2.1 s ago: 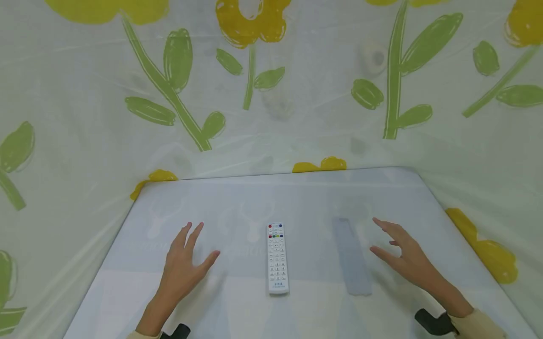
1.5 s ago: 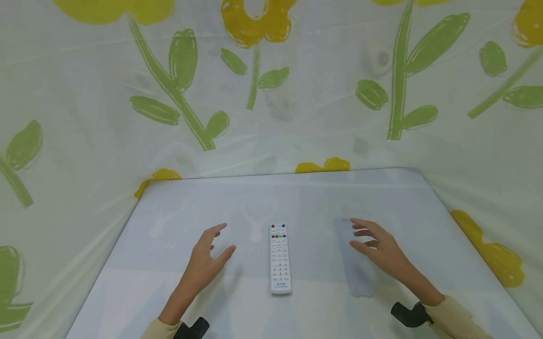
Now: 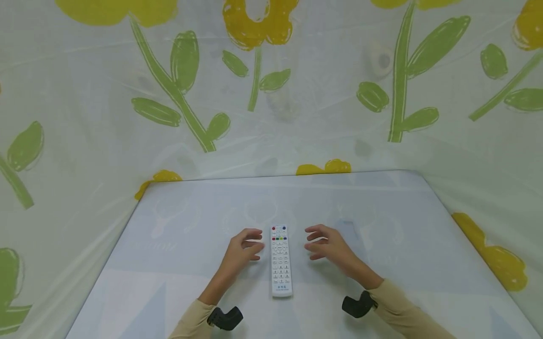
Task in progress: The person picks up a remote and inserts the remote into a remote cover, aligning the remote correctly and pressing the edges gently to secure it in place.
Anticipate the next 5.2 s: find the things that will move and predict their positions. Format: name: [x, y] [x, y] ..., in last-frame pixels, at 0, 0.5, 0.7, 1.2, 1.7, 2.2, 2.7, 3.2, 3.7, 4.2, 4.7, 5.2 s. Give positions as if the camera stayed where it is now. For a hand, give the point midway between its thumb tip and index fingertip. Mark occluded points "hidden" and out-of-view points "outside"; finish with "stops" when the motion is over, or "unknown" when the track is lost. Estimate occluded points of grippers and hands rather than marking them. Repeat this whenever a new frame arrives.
white remote control: [281, 261] [281, 261] [280, 262] [281, 261] [282, 257] [284, 252] [286, 249] [293, 242] [305, 236] [314, 231] [323, 227] [339, 218]
left hand: [261, 239] [267, 240] [270, 242] [270, 242] [270, 238] [270, 234] [272, 230] [279, 225] [293, 224] [304, 227] [312, 224] [326, 218]
right hand: [304, 239] [288, 241] [284, 244] [285, 245] [286, 242] [287, 238] [289, 237] [297, 232] [310, 227] [319, 221] [331, 222] [343, 217]

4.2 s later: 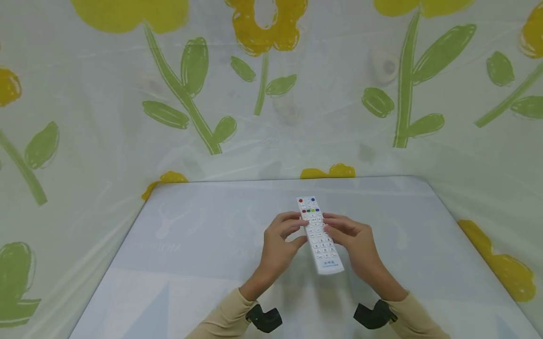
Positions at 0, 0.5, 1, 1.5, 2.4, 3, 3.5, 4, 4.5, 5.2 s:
white remote control: [318, 234] [327, 230] [343, 221] [353, 207] [362, 202] [362, 205] [361, 209] [359, 214] [356, 216] [353, 216]
left hand: [308, 229] [316, 227] [330, 221] [342, 211] [353, 203] [354, 207] [354, 208] [354, 213] [349, 216] [346, 216]
right hand: [323, 224] [335, 225] [347, 220] [358, 213] [368, 205] [369, 205] [369, 207] [366, 211] [363, 216] [357, 243]

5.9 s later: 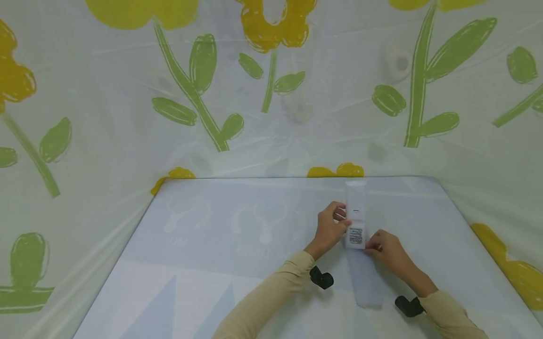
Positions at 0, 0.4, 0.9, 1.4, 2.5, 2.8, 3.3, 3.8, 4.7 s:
white remote control: [356, 216] [357, 216] [352, 218] [354, 221] [353, 214] [353, 208] [351, 202] [349, 197] [342, 195]
translucent remote cover: [363, 266] [363, 268] [362, 269] [363, 270] [354, 266] [353, 263] [350, 257] [348, 254] [342, 251]
left hand: [348, 215] [349, 215] [342, 209] [348, 217] [343, 217] [344, 212] [342, 207] [339, 203] [333, 201]
right hand: [365, 252] [365, 250] [359, 233] [361, 230] [359, 225] [360, 220] [358, 214] [355, 210] [349, 207]

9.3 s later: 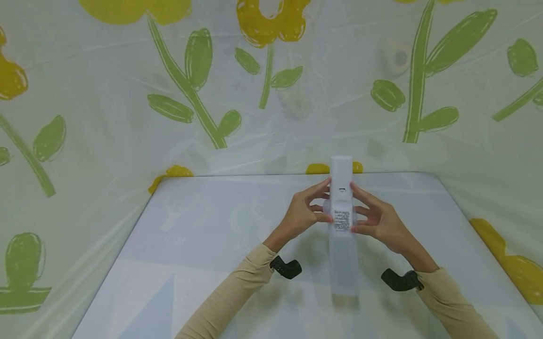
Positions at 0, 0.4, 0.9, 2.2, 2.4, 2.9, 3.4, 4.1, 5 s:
white remote control: [342, 196] [341, 197] [338, 197] [335, 198] [336, 199] [338, 200] [337, 201] [332, 200] [329, 200]
translucent remote cover: [343, 250] [342, 249] [341, 249] [337, 250] [339, 250] [341, 251] [339, 250] [335, 251] [329, 248]
left hand: [332, 199] [331, 199] [328, 199] [324, 199] [325, 200] [327, 200] [326, 200] [321, 202] [319, 200]
right hand: [349, 206] [349, 206] [346, 206] [343, 207] [344, 208] [346, 209] [345, 208] [340, 207] [336, 207]

